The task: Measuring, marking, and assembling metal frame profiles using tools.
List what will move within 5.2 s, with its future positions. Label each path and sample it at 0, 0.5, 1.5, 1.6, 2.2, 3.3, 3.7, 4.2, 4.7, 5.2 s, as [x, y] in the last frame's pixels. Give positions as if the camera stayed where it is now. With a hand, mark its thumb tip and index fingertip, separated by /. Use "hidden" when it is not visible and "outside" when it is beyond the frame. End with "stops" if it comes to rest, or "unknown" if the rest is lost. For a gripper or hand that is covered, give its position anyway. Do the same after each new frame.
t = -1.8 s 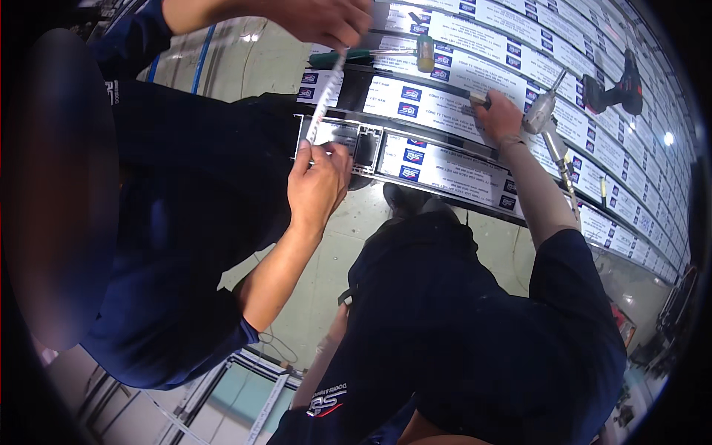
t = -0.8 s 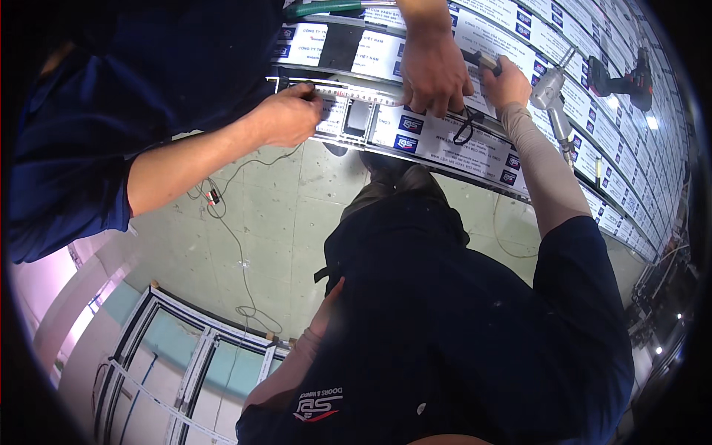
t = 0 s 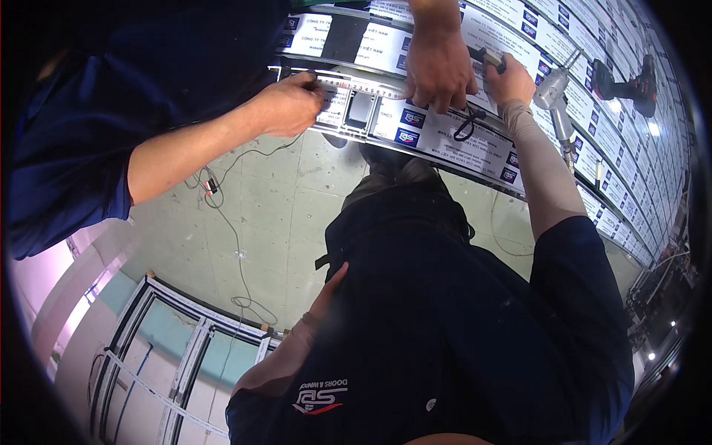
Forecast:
left hand: [349, 292]/[347, 263] [348, 287]/[350, 260] [333, 275]/[333, 252] [335, 273]/[334, 251] [332, 252]/[337, 239] [342, 256]/[346, 236] [337, 258]/[342, 244] [332, 257]/[342, 247] [331, 263]/[341, 245] [328, 256]/[338, 244]

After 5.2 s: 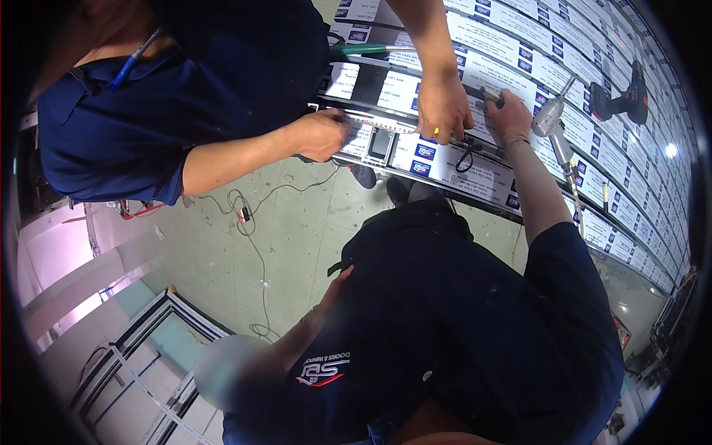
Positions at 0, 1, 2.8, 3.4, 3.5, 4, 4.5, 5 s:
left hand: [348, 272]/[358, 265] [357, 276]/[364, 269] [382, 163]/[369, 152] [380, 162]/[372, 155] [381, 164]/[371, 155] [379, 160]/[372, 154] [379, 165]/[369, 154] [386, 168]/[369, 151]

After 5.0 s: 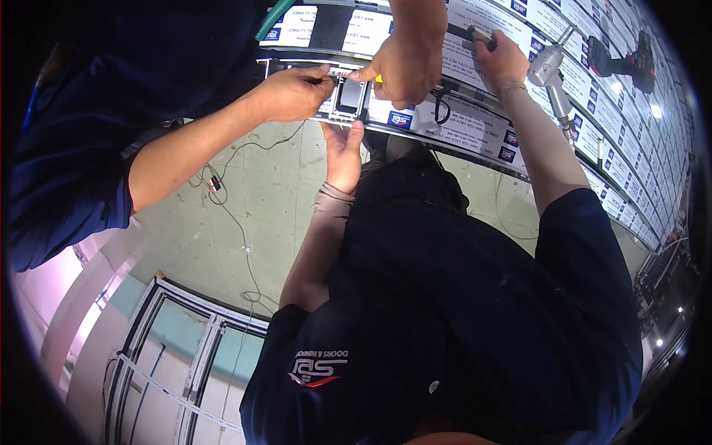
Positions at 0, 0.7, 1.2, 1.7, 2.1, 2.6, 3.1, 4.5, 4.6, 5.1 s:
left hand: [359, 123]/[336, 104] [357, 122]/[340, 107] [357, 123]/[336, 108] [363, 124]/[335, 105] [369, 128]/[335, 104] [369, 127]/[334, 105] [375, 133]/[334, 104] stops

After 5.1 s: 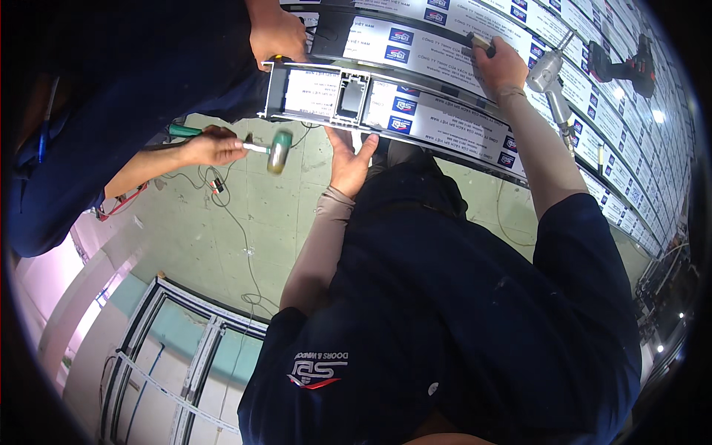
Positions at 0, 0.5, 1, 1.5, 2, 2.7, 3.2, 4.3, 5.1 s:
left hand: [374, 136]/[332, 111] [381, 127]/[346, 109] [391, 129]/[340, 125] [416, 127]/[414, 125] [414, 127]/[414, 126] [415, 128]/[412, 127] [415, 128]/[414, 130] [419, 128]/[415, 131] [418, 123]/[416, 120]

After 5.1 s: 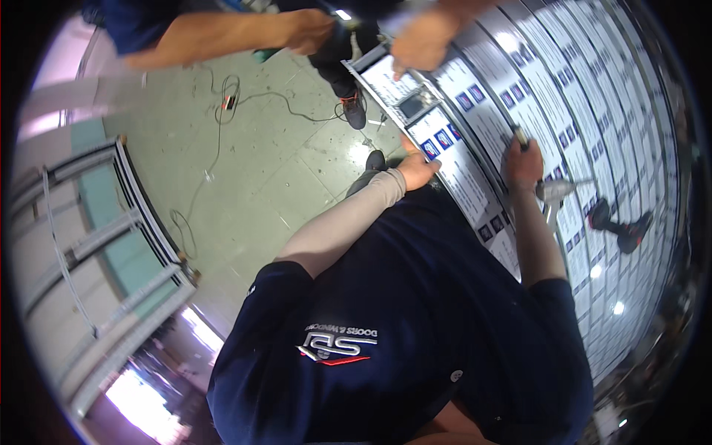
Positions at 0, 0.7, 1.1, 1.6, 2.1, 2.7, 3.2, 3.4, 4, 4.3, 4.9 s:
left hand: [440, 164]/[438, 162] [453, 161]/[409, 134] [455, 159]/[413, 133] [454, 160]/[411, 134] [447, 160]/[420, 138] [446, 161]/[446, 148] [447, 162]/[448, 148] [446, 162]/[444, 153] [440, 164]/[438, 161] [441, 166]/[438, 165] [437, 166]/[435, 166]

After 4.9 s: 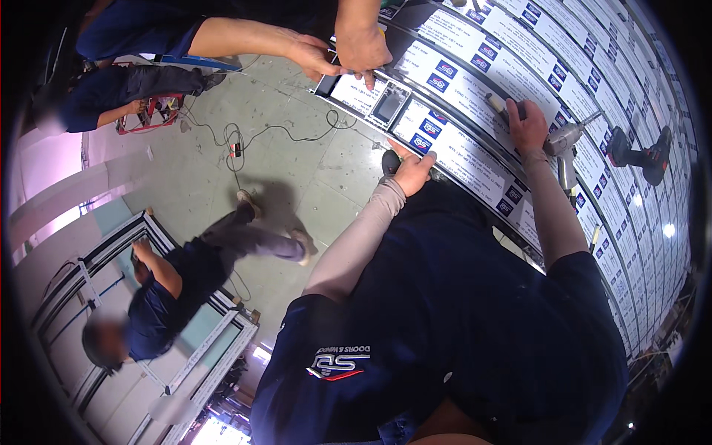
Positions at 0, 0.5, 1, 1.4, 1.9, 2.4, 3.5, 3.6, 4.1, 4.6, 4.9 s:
left hand: [434, 155]/[435, 155] [437, 154]/[438, 152] [434, 155]/[424, 143] [311, 121]/[307, 117] [348, 187]/[342, 184] [360, 165]/[355, 160] [382, 185]/[373, 179] [385, 184]/[376, 178] [375, 163]/[366, 159] [368, 173]/[361, 169] [346, 136]/[344, 136]
right hand: [509, 102]/[519, 111] [497, 112]/[515, 106] [497, 115]/[516, 109] [501, 112]/[518, 108] [502, 118]/[518, 110] [501, 113]/[520, 111] [498, 108]/[517, 108] [504, 113]/[523, 114] [501, 110]/[521, 110] [489, 103]/[509, 102] [502, 111]/[520, 111]

